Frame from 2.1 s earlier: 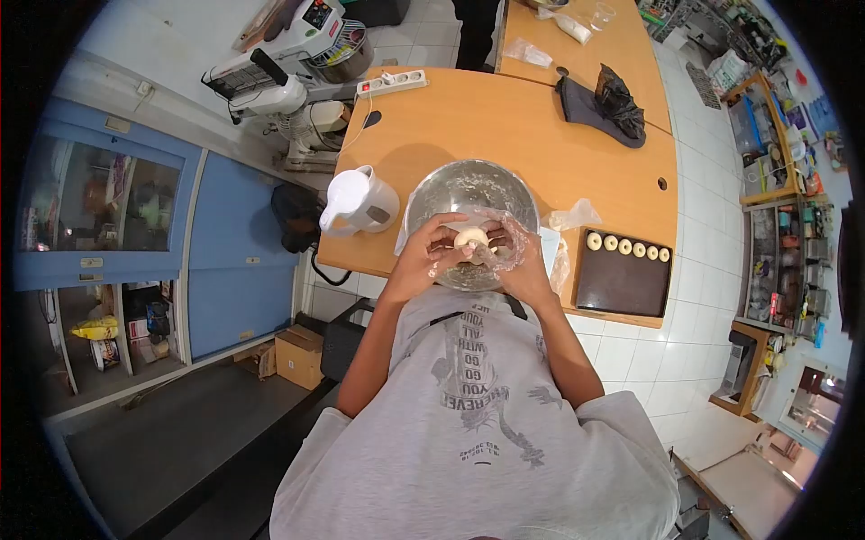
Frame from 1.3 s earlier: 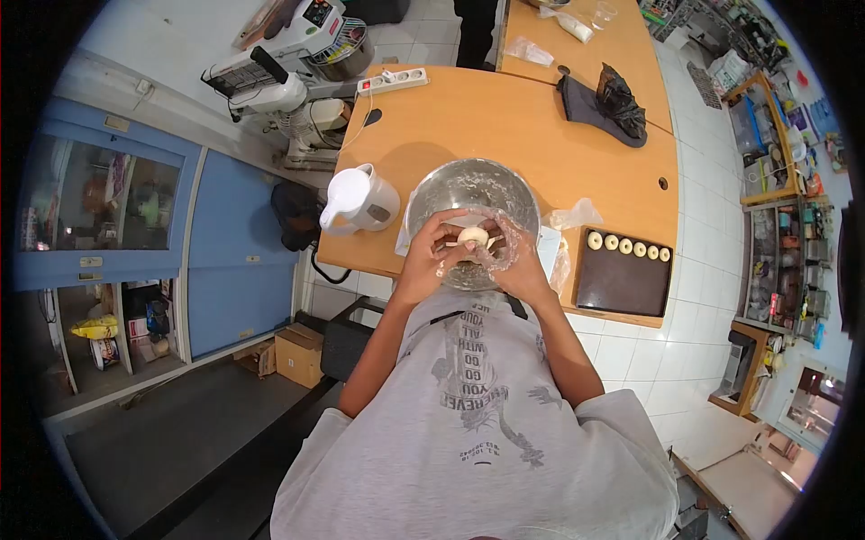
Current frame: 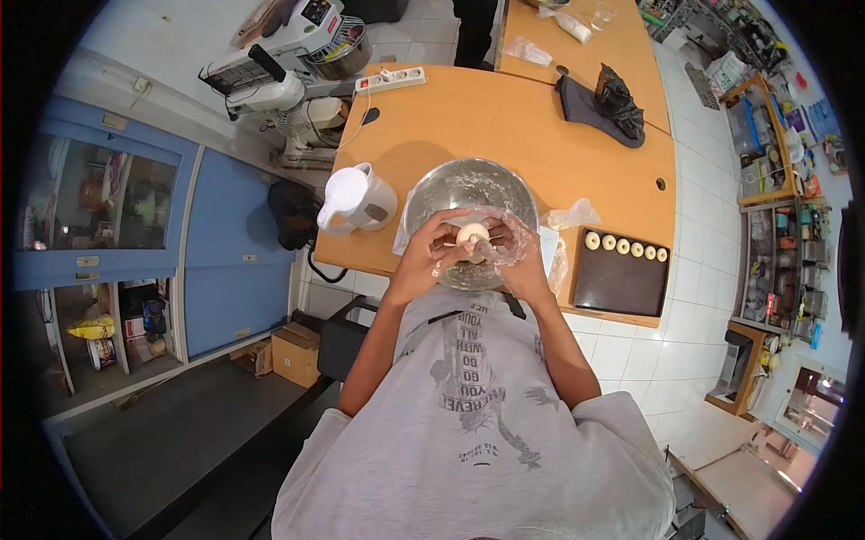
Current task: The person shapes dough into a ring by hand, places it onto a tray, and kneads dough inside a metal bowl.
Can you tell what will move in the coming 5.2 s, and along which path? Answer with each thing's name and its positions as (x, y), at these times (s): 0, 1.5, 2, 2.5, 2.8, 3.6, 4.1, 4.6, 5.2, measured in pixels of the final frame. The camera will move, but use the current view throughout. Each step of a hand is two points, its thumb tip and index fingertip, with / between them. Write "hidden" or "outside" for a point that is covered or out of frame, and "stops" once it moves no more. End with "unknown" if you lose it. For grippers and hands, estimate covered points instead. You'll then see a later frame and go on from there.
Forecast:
left hand: (472, 243)/(468, 209) (467, 241)/(467, 213) (464, 239)/(464, 213) (469, 242)/(468, 214) (462, 237)/(461, 210) (455, 230)/(460, 214) (462, 236)/(467, 228) (467, 251)/(468, 232) (466, 244)/(461, 218)

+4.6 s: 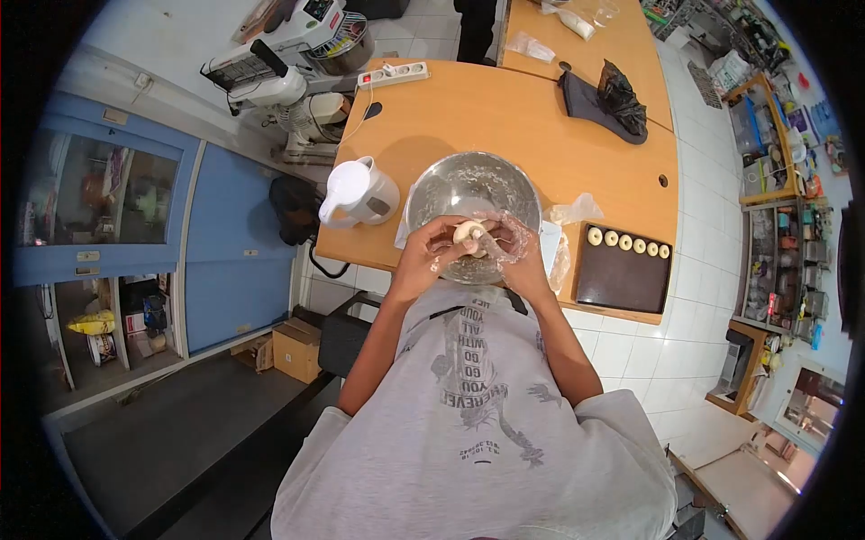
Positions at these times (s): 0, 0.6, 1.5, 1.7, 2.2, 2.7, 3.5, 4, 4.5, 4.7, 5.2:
left hand: (470, 243)/(470, 224) (469, 236)/(464, 210) (466, 235)/(461, 209) (468, 233)/(470, 215) (470, 235)/(462, 212) (470, 242)/(464, 215) (469, 239)/(464, 213) (465, 231)/(463, 210) (463, 237)/(465, 212) (467, 237)/(469, 214) (459, 227)/(462, 212)

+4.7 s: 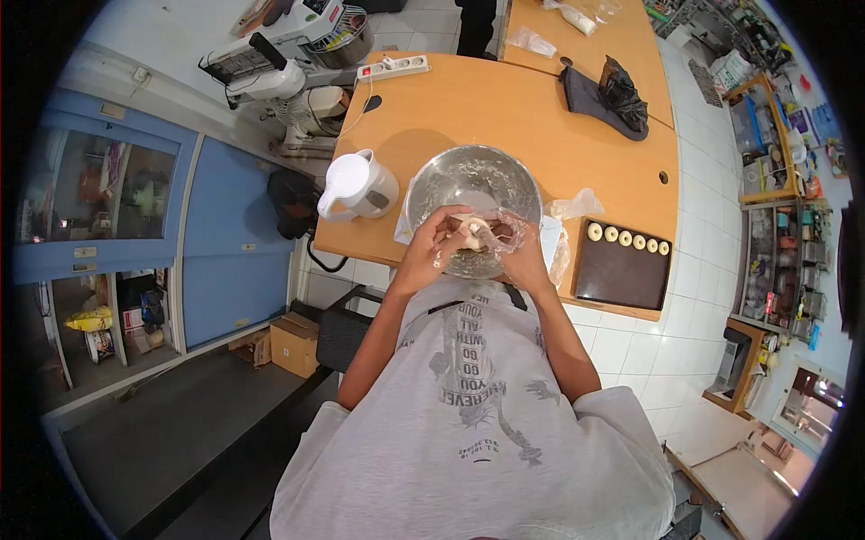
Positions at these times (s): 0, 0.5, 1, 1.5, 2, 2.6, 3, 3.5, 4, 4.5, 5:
small dough ring: (474, 228) (471, 225) (468, 230) (466, 224) (462, 231) (467, 231) (481, 225) (516, 258) (581, 287) (656, 326) (686, 320)
left hand: (468, 231)/(470, 208) (460, 221)/(464, 205) (462, 231)/(462, 209) (459, 229)/(455, 205) (460, 239)/(458, 212) (463, 236)/(465, 209) (472, 231)/(478, 209) (505, 255)/(513, 241) (580, 285)/(592, 267) (659, 331)/(661, 313) (690, 323)/(689, 312)
right hand: (482, 230)/(480, 218) (481, 224)/(482, 215) (472, 233)/(472, 214) (473, 227)/(475, 207) (465, 235)/(465, 214) (470, 236)/(476, 219) (495, 229)/(496, 214) (526, 260)/(530, 246) (583, 294)/(592, 278) (659, 333)/(665, 320) (690, 326)/(695, 315)

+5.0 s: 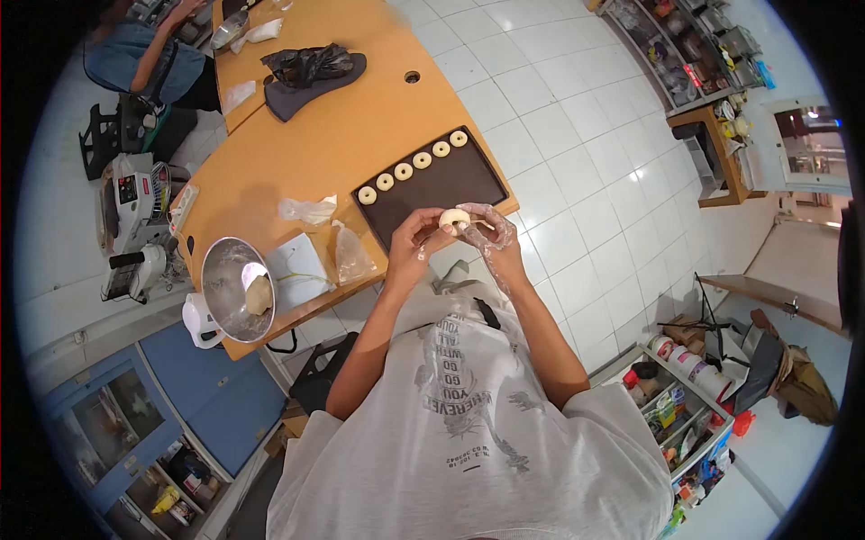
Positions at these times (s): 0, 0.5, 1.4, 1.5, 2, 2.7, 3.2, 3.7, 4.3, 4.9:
small dough ring: (454, 221) (470, 177) (469, 155) stops
left hand: (451, 226)/(447, 212) (465, 177)/(464, 171) (470, 160)/(459, 153) (472, 161)/(459, 153) (471, 164)/(457, 150) (469, 165)/(457, 149) (469, 176)/(455, 158) (457, 207)/(447, 197) (332, 318)/(328, 308) (258, 355)/(257, 345)
right hand: (462, 226)/(461, 206) (474, 175)/(473, 168) (473, 147)/(471, 142) (473, 145)/(470, 140) (489, 157)/(484, 151) (488, 165)/(481, 152) (474, 157)/(468, 139) (467, 183)/(456, 167) (326, 292)/(313, 287) (260, 312)/(239, 303)

